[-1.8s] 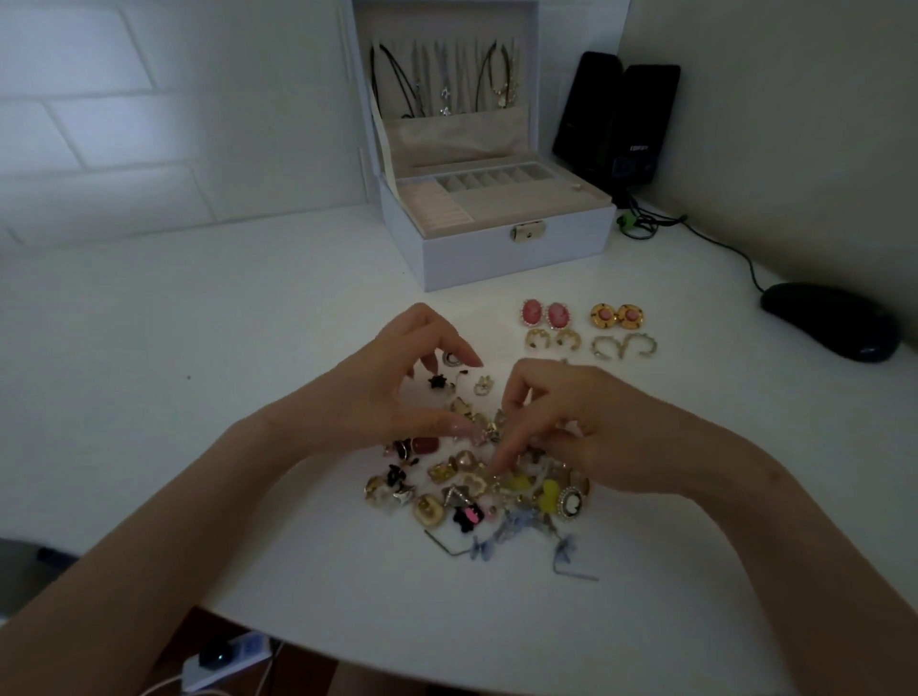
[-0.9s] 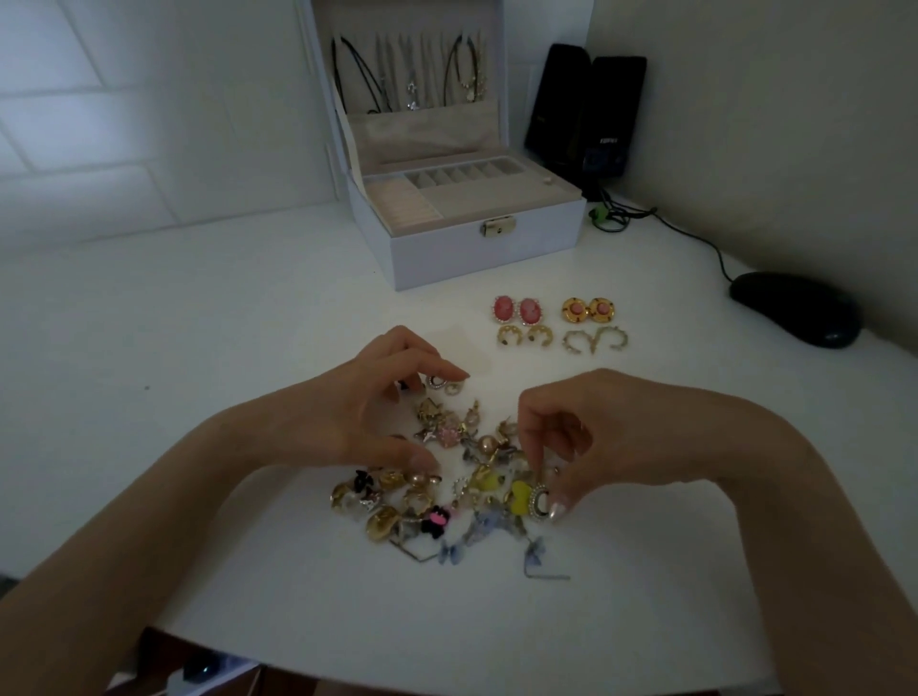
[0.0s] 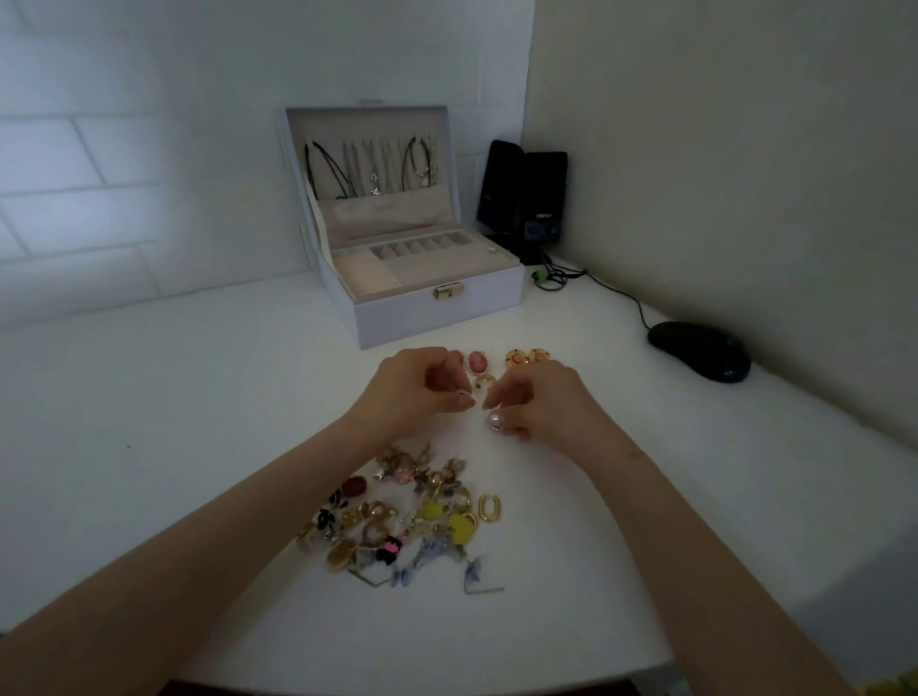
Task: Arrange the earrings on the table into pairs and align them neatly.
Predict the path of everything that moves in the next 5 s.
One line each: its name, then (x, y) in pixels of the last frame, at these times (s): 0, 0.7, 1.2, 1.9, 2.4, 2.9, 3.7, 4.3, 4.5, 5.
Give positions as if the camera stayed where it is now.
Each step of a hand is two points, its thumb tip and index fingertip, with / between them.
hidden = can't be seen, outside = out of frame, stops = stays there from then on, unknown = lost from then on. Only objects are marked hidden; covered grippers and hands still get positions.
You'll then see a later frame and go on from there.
left hand: (473, 403)/(467, 392) (445, 397)/(436, 391) (471, 407)/(464, 396) (408, 380)/(411, 380) (362, 456)/(395, 453) (347, 536)/(374, 490) (320, 594)/(324, 558) (270, 532)/(319, 508) (292, 513)/(326, 513) (302, 508)/(327, 479)
right hand: (493, 422)/(486, 410) (486, 414)/(483, 397) (482, 412)/(484, 397) (490, 396)/(490, 384) (468, 505)/(436, 460) (425, 542)/(375, 481) (382, 526)/(351, 507) (384, 502)/(340, 503) (393, 497)/(362, 517) (389, 495)/(357, 515)

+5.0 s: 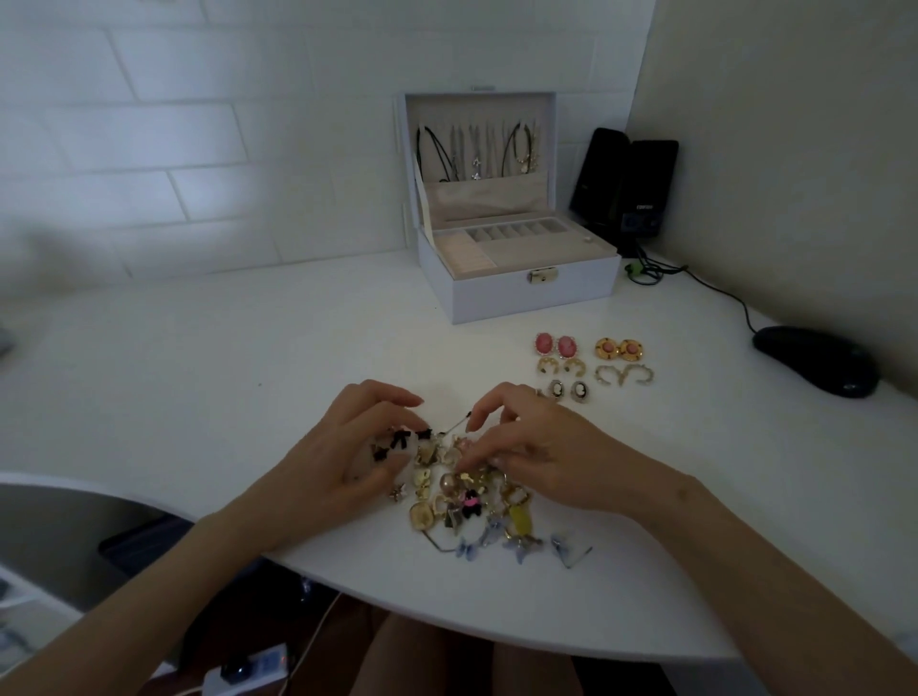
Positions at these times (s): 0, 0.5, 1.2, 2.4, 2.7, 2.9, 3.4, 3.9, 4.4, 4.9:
white flower gold earring: hidden hidden hidden (514, 429) (510, 427) (511, 427) (509, 411) (514, 390) (581, 357) (659, 400)
white flower gold earring: hidden hidden hidden hidden hidden hidden (364, 477) (362, 483) (484, 409) (617, 391)
left hand: (407, 453)/(428, 432) (435, 492)/(437, 461) (422, 459)/(422, 449) (381, 425)/(413, 430) (372, 425)/(412, 427) (319, 440)/(384, 404) (329, 426)/(386, 407) (386, 514)/(382, 465) (513, 417)/(504, 412) (640, 398)/(641, 374)
right hand: (483, 454)/(452, 468) (518, 420)/(482, 434) (495, 475)/(483, 463) (516, 412)/(502, 418) (511, 415)/(488, 423) (511, 412)/(486, 420) (512, 409)/(482, 410) (509, 391)/(508, 386) (574, 361)/(575, 345) (649, 403)/(651, 392)

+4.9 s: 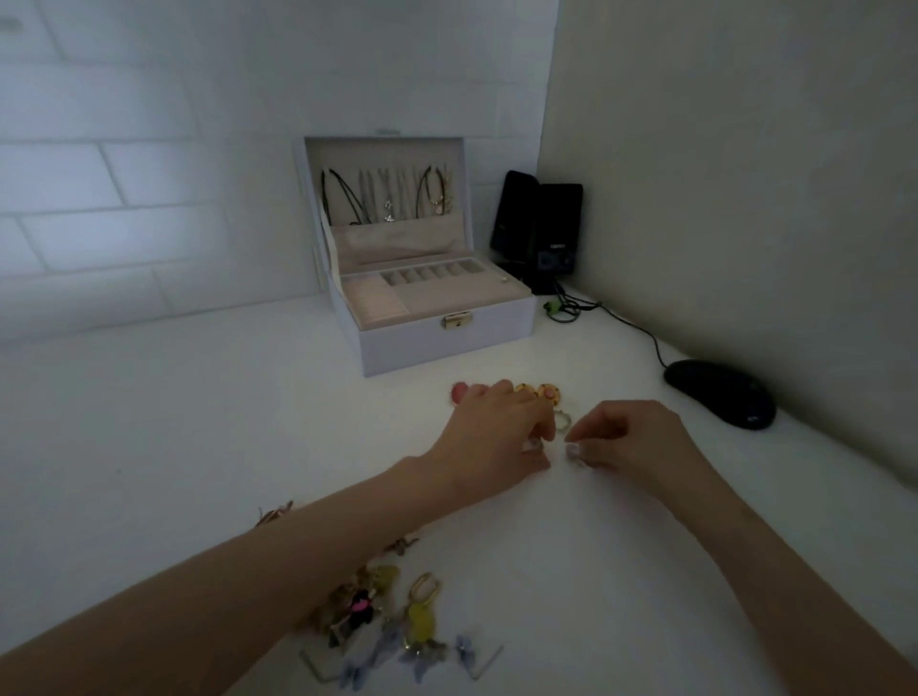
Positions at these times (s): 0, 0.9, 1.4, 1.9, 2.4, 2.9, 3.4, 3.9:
blue butterfly dangle earring: (357, 672) (357, 672) (357, 672) (357, 672) (357, 672) (357, 672) (391, 632) (352, 537)
blue butterfly dangle earring: (465, 652) (465, 652) (465, 652) (465, 652) (465, 652) (465, 652) (457, 621) (449, 591)
left hand: (556, 450)/(556, 423) (560, 443)/(550, 427) (451, 453)/(439, 427) (322, 556)/(340, 510) (324, 546)/(356, 494) (331, 605)/(342, 567) (394, 658)/(366, 652) (347, 549)/(347, 553)
right hand: (566, 453)/(568, 442) (566, 454)/(563, 437) (561, 430)/(553, 422) (399, 523)/(379, 510) (416, 494)/(392, 483) (391, 585)/(386, 576) (406, 661)/(406, 634) (435, 589)/(438, 591)

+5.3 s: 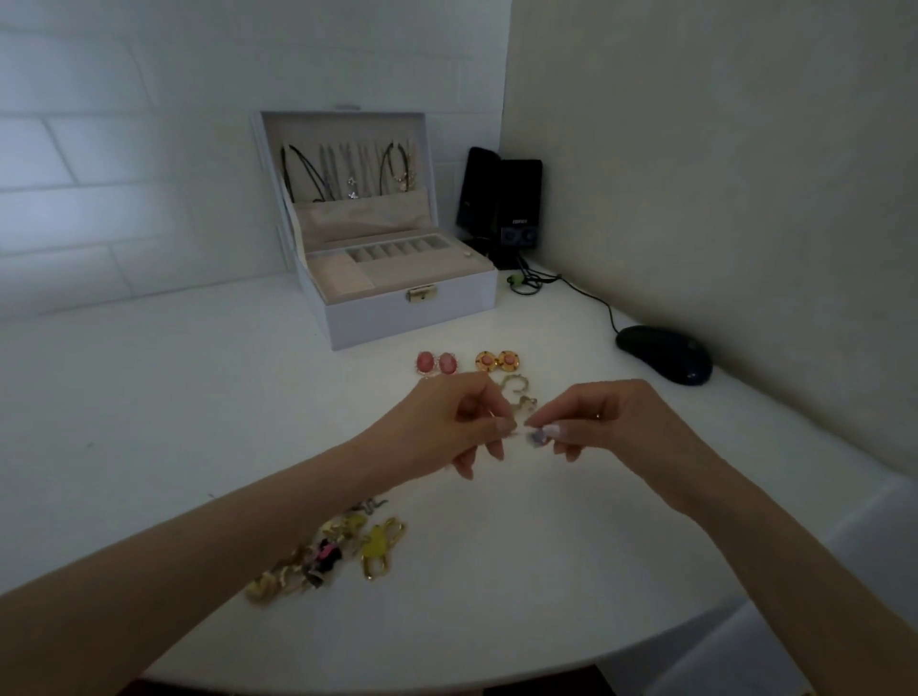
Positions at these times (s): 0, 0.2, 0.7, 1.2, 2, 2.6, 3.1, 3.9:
blue butterfly dangle earring: (509, 432) (499, 498) (502, 492) (504, 494) (508, 497) (521, 452) (522, 454) (508, 451)
blue butterfly dangle earring: (541, 436) (548, 470) (536, 476) (545, 482) (537, 490) (544, 449) (540, 455) (548, 457)
left hand: (514, 422)/(509, 426) (498, 471)/(510, 469) (487, 477)/(492, 473) (518, 480)/(498, 470) (520, 472)/(511, 494) (527, 425)/(503, 430) (542, 482)/(517, 445) (549, 479)/(530, 421)
right hand: (545, 435)/(531, 428) (547, 459)/(530, 450) (550, 482)/(537, 463) (523, 474)/(531, 465) (532, 472)/(530, 464) (538, 437)/(543, 418) (526, 464)/(541, 436) (537, 482)/(534, 444)

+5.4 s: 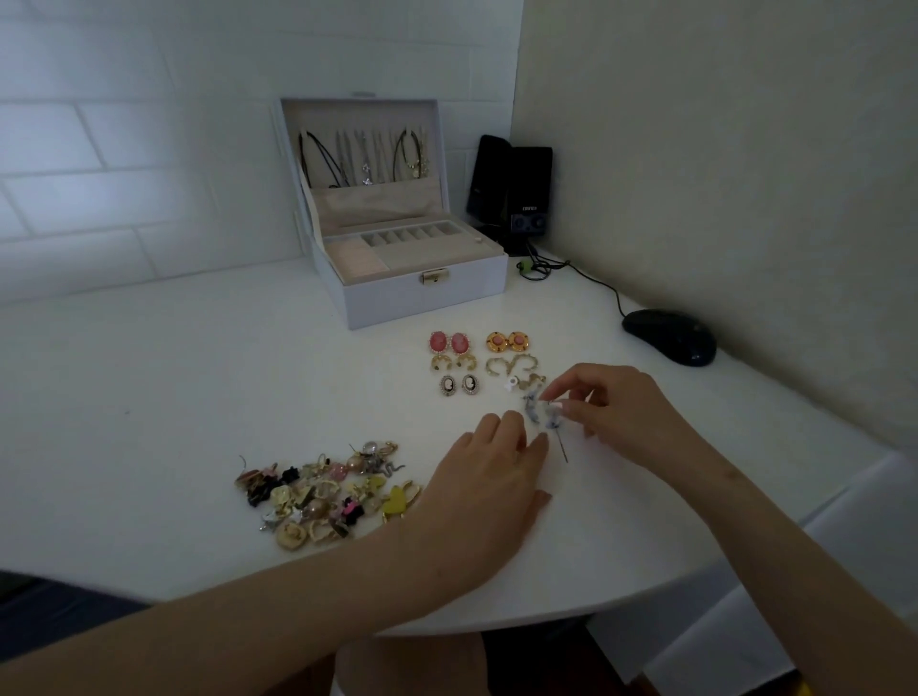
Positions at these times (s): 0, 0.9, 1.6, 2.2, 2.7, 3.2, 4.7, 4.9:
black flower dangle earring: hidden hidden (295, 470) (275, 406) (252, 404) (261, 398) (503, 494) (506, 483)
black flower dangle earring: hidden hidden (252, 495) (252, 495) (252, 495) (255, 482) (539, 473) (532, 471)
left hand: (550, 484)/(537, 452) (384, 400)/(378, 390) (299, 477)/(296, 463) (274, 399)/(266, 399) (267, 380)/(269, 382) (275, 374)/(271, 379) (520, 461)/(511, 462) (522, 445)/(513, 445)
right hand: (551, 402)/(541, 399) (444, 434)/(439, 428) (305, 475)/(310, 465) (325, 503)/(321, 493) (292, 497)/(283, 476) (239, 495)/(240, 483) (538, 490)/(525, 476) (533, 477)/(523, 460)

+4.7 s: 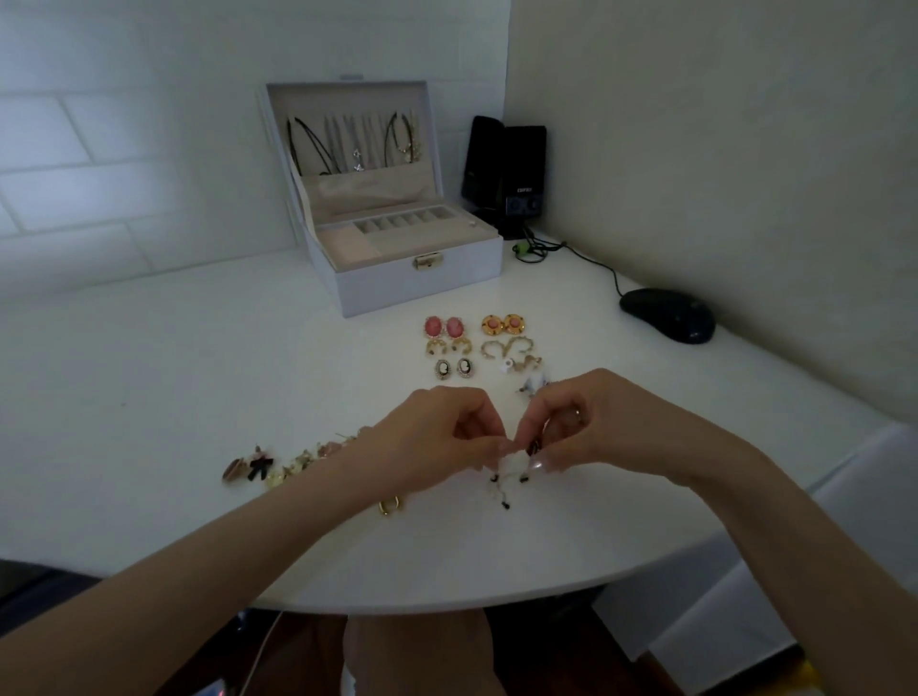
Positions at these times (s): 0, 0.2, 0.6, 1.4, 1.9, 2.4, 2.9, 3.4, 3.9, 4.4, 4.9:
black flower dangle earring: (498, 474) (501, 463) (500, 456) (497, 455) (493, 444) (492, 418) (493, 418) (492, 415) (478, 393) (486, 395) (487, 393)
black flower dangle earring: (532, 452) (525, 450) (522, 442) (537, 453) (515, 424) (508, 407) (508, 413) (508, 413) (498, 393) stops
left hand: (513, 441)/(505, 442) (516, 425)/(507, 426) (513, 417)/(501, 417) (509, 420)/(497, 416) (507, 416)/(491, 407) (506, 392)/(484, 380) (484, 415)/(510, 397) (498, 420)/(500, 396) (458, 391)/(476, 374) (464, 395)/(485, 381) (458, 413)/(487, 402)
right hand: (532, 469)/(518, 455) (527, 456)/(516, 440) (527, 448)/(517, 418) (542, 465)/(517, 415) (519, 435)/(508, 397) (511, 394)/(493, 369) (545, 352)/(540, 346) (541, 361)/(533, 360) (510, 388)/(506, 384) (522, 381)/(513, 382) (524, 392)/(514, 391)

